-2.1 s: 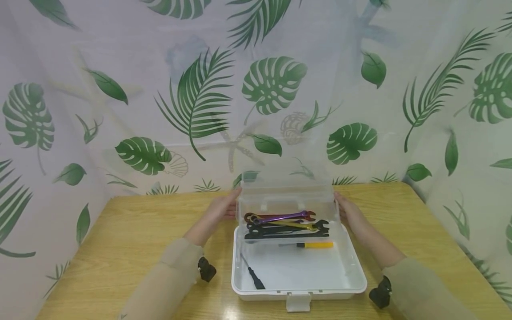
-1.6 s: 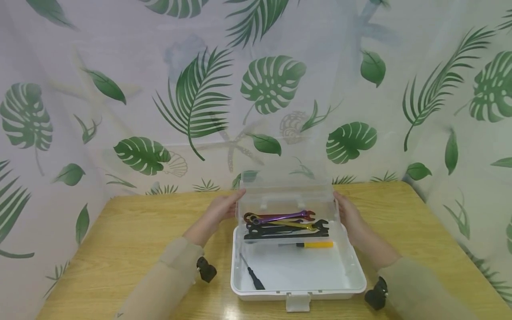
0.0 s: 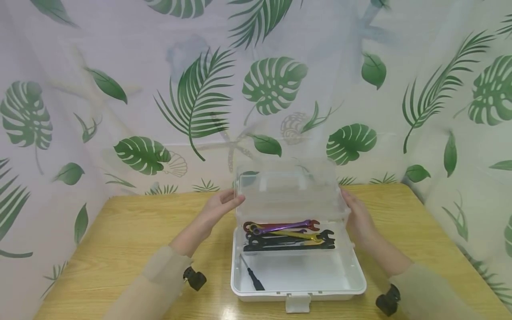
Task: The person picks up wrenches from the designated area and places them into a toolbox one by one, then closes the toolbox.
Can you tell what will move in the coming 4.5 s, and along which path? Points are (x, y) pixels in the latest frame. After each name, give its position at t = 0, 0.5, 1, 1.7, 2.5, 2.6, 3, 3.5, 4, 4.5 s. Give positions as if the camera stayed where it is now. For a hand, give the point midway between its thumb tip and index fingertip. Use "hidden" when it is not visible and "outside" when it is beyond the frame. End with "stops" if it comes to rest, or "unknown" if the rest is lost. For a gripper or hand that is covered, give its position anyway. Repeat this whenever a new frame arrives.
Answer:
white plastic toolbox with clear lid: (294, 228) (294, 228) (295, 230) (297, 241) (297, 250) (297, 251) (297, 253) stops
left hand: (251, 189) (250, 192) (248, 197) (249, 209) (252, 229) (253, 233) (254, 248) (253, 254) stops
right hand: (336, 184) (344, 186) (349, 192) (355, 205) (357, 223) (357, 226) (357, 243) (353, 249) stops

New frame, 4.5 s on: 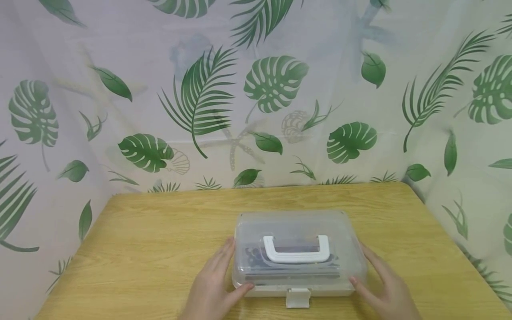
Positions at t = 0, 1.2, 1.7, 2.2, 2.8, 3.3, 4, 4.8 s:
left hand: (253, 252) (278, 263) (292, 261) (297, 261) (298, 258) (298, 263) (300, 273) (302, 265)
right hand: (353, 249) (330, 261) (316, 269) (314, 267) (314, 264) (313, 271) (318, 271) (315, 265)

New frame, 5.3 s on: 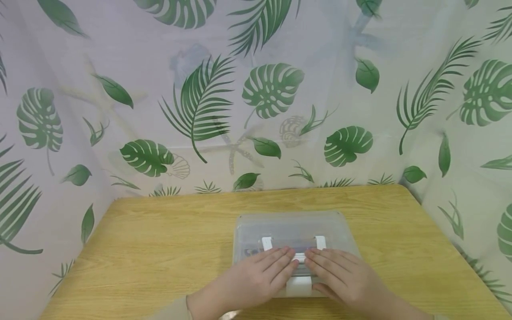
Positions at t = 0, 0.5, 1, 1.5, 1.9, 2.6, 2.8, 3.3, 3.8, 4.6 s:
left hand: (298, 259) (299, 260) (300, 261) (298, 261) (299, 261) (300, 264) (298, 267) stops

